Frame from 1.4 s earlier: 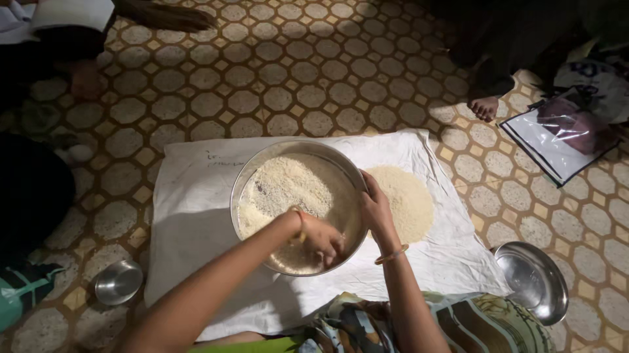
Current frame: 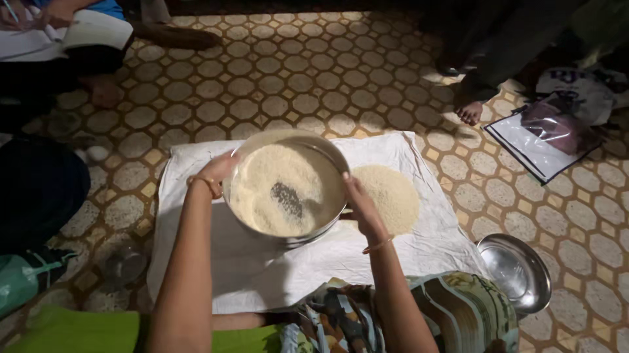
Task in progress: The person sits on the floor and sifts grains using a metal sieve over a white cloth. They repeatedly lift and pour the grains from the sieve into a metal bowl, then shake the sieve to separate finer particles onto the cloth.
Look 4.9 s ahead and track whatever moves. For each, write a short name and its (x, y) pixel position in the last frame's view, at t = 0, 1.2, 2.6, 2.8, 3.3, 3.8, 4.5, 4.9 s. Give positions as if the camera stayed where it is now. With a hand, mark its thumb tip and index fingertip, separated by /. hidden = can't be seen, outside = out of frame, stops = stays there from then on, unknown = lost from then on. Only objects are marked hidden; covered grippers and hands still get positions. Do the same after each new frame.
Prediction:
round metal sieve: (287, 186) (332, 179) (290, 168) (327, 172) (333, 175) (319, 173) (286, 193) (288, 192)
left hand: (240, 154)/(247, 152) (280, 149)/(288, 150) (234, 139)/(246, 142) (280, 150)/(279, 146) (279, 156)/(279, 155) (274, 156)/(267, 147) (243, 151)/(244, 145) (302, 213)/(300, 221)
right hand: (348, 181)/(342, 180) (397, 167)/(373, 174) (344, 193)/(350, 177) (383, 170)/(371, 177) (400, 175)/(377, 179) (378, 176)/(365, 177) (338, 191)/(349, 199) (342, 180)/(343, 174)

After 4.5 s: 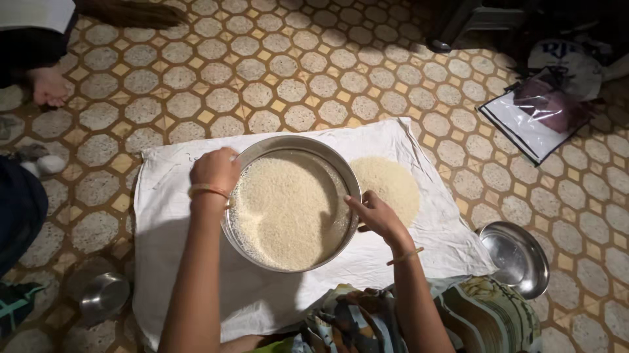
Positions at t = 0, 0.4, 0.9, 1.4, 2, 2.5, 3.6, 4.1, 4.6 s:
left hand: (238, 159)/(237, 151) (311, 229)/(309, 237) (300, 150)/(296, 154) (314, 242)/(316, 218) (288, 166)/(292, 161) (299, 212)/(299, 209) (305, 227)/(303, 220) (276, 177)/(289, 173) (305, 242)/(309, 246)
right hand: (348, 199)/(358, 205) (352, 187)/(352, 178) (350, 189)/(351, 178) (350, 188)/(350, 175) (350, 191)/(350, 176) stops

